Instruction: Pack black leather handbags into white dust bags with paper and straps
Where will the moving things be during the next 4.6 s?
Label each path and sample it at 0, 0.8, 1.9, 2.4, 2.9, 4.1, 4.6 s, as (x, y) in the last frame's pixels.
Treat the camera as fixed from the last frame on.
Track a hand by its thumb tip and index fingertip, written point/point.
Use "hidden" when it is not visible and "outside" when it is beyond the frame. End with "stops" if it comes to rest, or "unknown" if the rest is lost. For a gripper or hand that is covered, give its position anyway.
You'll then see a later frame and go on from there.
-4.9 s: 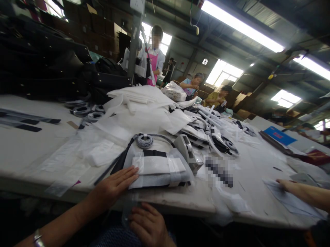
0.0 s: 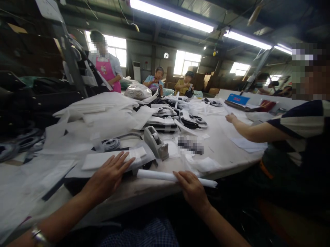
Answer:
rolled white foam tube: (176, 178) (180, 168) (174, 165) (164, 159) (147, 165) (131, 180) (128, 185)
translucent white wrapping strip: (136, 157) (136, 157) (136, 157) (136, 157) (136, 157) (148, 178) (149, 189)
left hand: (118, 173)/(132, 159) (125, 167)/(132, 156) (125, 167)/(131, 157) (121, 171)/(132, 154) (113, 176)/(132, 159) (114, 176)/(133, 164) (124, 184)/(133, 164)
right hand: (179, 181)/(172, 172) (173, 169)/(165, 160) (149, 166)/(148, 161) (164, 161)/(160, 156) (163, 163)/(160, 156) (155, 184)/(147, 169) (148, 188)/(138, 181)

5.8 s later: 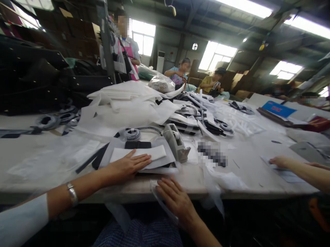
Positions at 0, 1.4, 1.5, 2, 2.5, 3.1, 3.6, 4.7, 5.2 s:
translucent white wrapping strip: (159, 193) (165, 155) (166, 155) (166, 154) (164, 152) (156, 168) (158, 168) (159, 175) (165, 182)
left hand: (130, 170)/(152, 162) (150, 162)/(154, 160) (151, 158)/(151, 162) (144, 180)/(153, 159) (140, 169)/(151, 158) (141, 167)/(152, 158) (112, 169)/(130, 151) (134, 168)/(149, 157) (135, 165)/(148, 160)
right hand: (166, 196)/(156, 186) (164, 161)/(159, 157) (164, 161)/(160, 158) (164, 159)/(161, 159) (159, 171)/(160, 153) (161, 166)/(156, 157) (158, 164)/(150, 157) (151, 165)/(147, 157) (171, 172)/(161, 163)

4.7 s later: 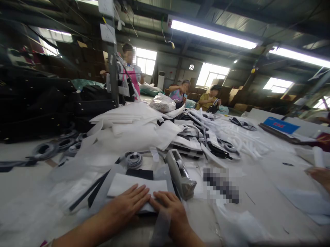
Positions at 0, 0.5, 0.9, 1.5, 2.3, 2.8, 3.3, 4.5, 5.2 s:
translucent white wrapping strip: (162, 225) (170, 242) outside (160, 193) (168, 203) (161, 189) (160, 198) (159, 191) (160, 189)
left hand: (133, 210)/(150, 196) (134, 207)/(150, 201) (132, 206)/(150, 202) (134, 206)/(150, 201) (135, 210)/(151, 206) (136, 208)/(153, 207) (142, 212)/(153, 206) (139, 207)/(157, 202) (145, 205)/(158, 202)
right hand: (153, 208)/(148, 198) (177, 220)/(165, 208) outside (161, 190)/(155, 189) (169, 202)/(164, 198) (163, 180)/(163, 187) (159, 181)/(161, 186) (153, 158)/(156, 156) (162, 185)/(151, 182)

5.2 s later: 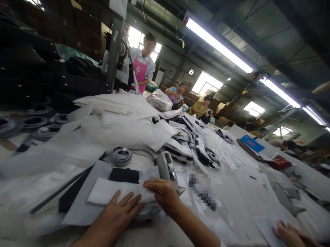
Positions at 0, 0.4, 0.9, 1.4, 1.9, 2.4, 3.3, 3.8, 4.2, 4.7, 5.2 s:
small piece of clear tape: hidden hidden hidden hidden hidden (180, 183) (173, 213) (145, 212) (143, 206) (141, 213) (143, 214)
left hand: (127, 208)/(142, 205) (125, 208)/(140, 206) (125, 212)/(140, 206) (113, 217)/(143, 201) (113, 218)/(143, 205) (111, 220)/(143, 204) (112, 218)/(143, 205) (122, 217)/(144, 207) (126, 218)/(145, 207) (127, 218)/(144, 206) (123, 217)/(143, 206)
right hand: (152, 190)/(141, 186) (149, 205)/(141, 200) (152, 208)/(142, 202) (152, 220)/(143, 207) (163, 222)/(157, 213) (180, 181)/(178, 184) (179, 214)/(177, 217) (148, 207)/(146, 217) (143, 199)/(145, 218) (140, 213)/(141, 226) (139, 215)/(139, 229)

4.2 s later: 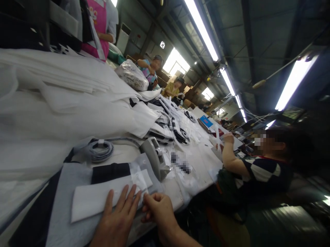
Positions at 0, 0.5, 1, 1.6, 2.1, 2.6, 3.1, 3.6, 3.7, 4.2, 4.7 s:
black bag panel stack wrapped with white foam: (109, 193) (111, 192) (109, 194) (111, 192) (116, 190) (118, 192) (118, 195) (115, 193) (114, 195) (115, 194) (117, 197)
translucent white wrapping strip: hidden hidden hidden hidden hidden hidden hidden hidden hidden (89, 150) (75, 217)
small piece of clear tape: (143, 194) (143, 201) (141, 200) hidden hidden hidden hidden hidden hidden hidden hidden
left hand: (124, 211)/(141, 193) (127, 210)/(141, 193) (121, 211)/(139, 193) (110, 213)/(137, 192) (107, 218)/(137, 191) (51, 237)/(94, 212) (63, 245)/(100, 217) (67, 246)/(100, 216) (67, 246)/(99, 216) (69, 244)/(100, 216) outside/(94, 221)
right hand: (143, 190)/(146, 203) (144, 202)/(143, 211) (138, 203)/(139, 213) (148, 215)/(141, 213) (143, 198)/(136, 189) (144, 199)/(135, 191) (150, 194)/(140, 190) (91, 166)/(94, 154) (78, 158)/(85, 149) (84, 154)/(82, 155) (88, 232)/outside

